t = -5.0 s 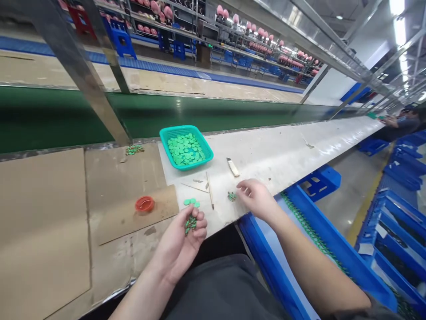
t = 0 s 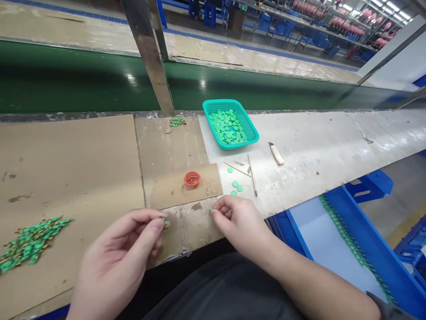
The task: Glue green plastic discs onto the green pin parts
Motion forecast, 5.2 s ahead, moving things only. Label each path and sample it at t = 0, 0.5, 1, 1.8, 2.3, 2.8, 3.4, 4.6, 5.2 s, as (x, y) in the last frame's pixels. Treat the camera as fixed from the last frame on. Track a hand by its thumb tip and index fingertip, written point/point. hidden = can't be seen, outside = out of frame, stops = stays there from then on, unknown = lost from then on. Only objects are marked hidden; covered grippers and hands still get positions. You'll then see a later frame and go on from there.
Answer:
long wooden glue stick: (252, 175) (252, 175) (253, 162) (206, 144) (205, 146) (248, 180) (241, 170) (249, 187) (252, 180)
right hand: (214, 216)/(213, 222) (257, 178)/(257, 185) (249, 175)/(250, 174) (191, 167)/(195, 175) (190, 170)/(195, 176) (221, 199)/(217, 197) (220, 188)/(219, 187) (220, 205)/(218, 204) (225, 198)/(224, 195)

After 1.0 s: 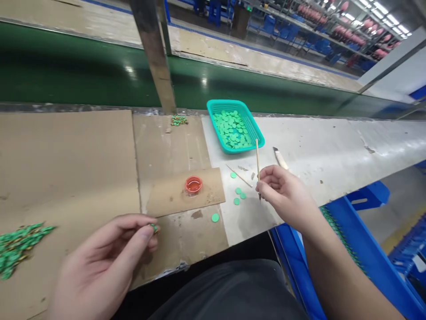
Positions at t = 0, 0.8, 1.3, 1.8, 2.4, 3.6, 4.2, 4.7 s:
long wooden glue stick: (258, 169) (211, 148) (210, 151) (256, 191) (247, 179) (255, 198) (260, 191) (256, 186)
green and gold pin part: (155, 228) (159, 238) (158, 239) hidden hidden hidden hidden hidden
left hand: (144, 230)/(139, 228) (153, 238)/(148, 238) (152, 238)/(147, 238) unknown
right hand: (254, 183)/(255, 182) (193, 173)/(197, 182) (192, 176)/(197, 184) (225, 209)/(221, 208) (224, 197)/(222, 196) (223, 215)/(221, 215) (228, 209)/(228, 206) (229, 206)/(229, 202)

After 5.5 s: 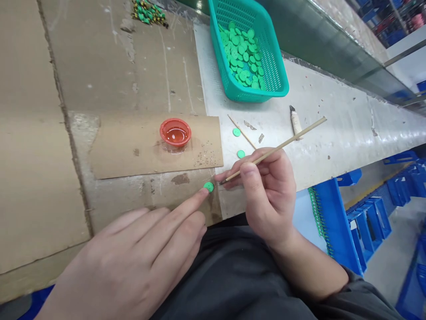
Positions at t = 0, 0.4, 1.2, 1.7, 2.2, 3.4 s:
long wooden glue stick: (273, 151) (282, 169) (282, 180) (281, 179) (298, 186) (223, 75)
right hand: (240, 168)/(244, 171) (226, 189)/(227, 183) (221, 192)/(222, 188) (220, 192)/(218, 187) (230, 193)/(222, 184) (181, 111)/(181, 120)

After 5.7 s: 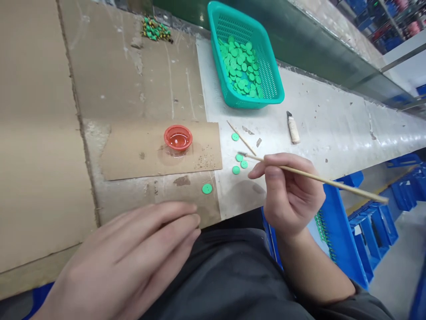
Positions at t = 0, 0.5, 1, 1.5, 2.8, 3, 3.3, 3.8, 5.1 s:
long wooden glue stick: (311, 177) (269, 178) (268, 162) (270, 162) (253, 151) (242, 146) (240, 148) (221, 151) (221, 165)
green and gold pin part: hidden (190, 199) (204, 188) (204, 187) (210, 187) (209, 188) (206, 188) hidden hidden
left hand: (176, 233)/(192, 224) (184, 199)/(172, 191) (201, 189)/(195, 187) (201, 186)/(190, 185) (205, 193)/(207, 193) (204, 194)/(205, 194) (201, 197)/(202, 195) (199, 196)/(205, 194) (193, 198)/(201, 188)
right hand: (268, 169)/(265, 160) (266, 171)/(262, 164) (253, 176)/(256, 172) (256, 174)/(259, 175) (259, 174)/(240, 176) (241, 169)/(230, 173) (239, 173)/(232, 178) (230, 181)/(215, 179) (226, 194)/(226, 199)

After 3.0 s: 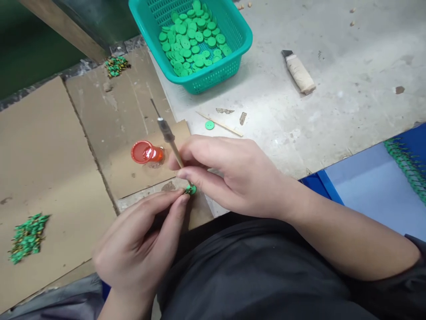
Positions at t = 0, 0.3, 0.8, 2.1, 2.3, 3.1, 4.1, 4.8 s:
long wooden glue stick: (172, 144) (171, 147) (149, 159) (161, 173) (156, 175) (166, 172) (191, 163) (180, 157)
right hand: (177, 172)/(171, 180) (180, 176)/(172, 185) (176, 187)/(153, 191) (181, 200)/(176, 207) (181, 199)/(170, 204) (181, 197)/(173, 200) (187, 189)/(184, 193) (185, 201)/(182, 201)

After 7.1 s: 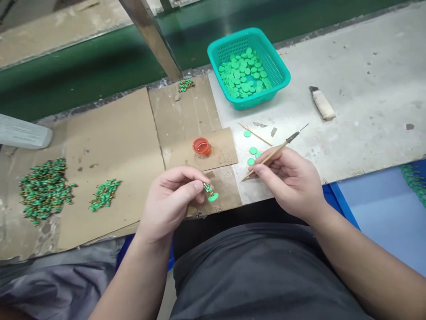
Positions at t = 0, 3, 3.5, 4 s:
long wooden glue stick: (274, 153) hidden hidden (254, 159)
right hand: (252, 167)/(255, 169) outside outside (376, 166)/(359, 165)

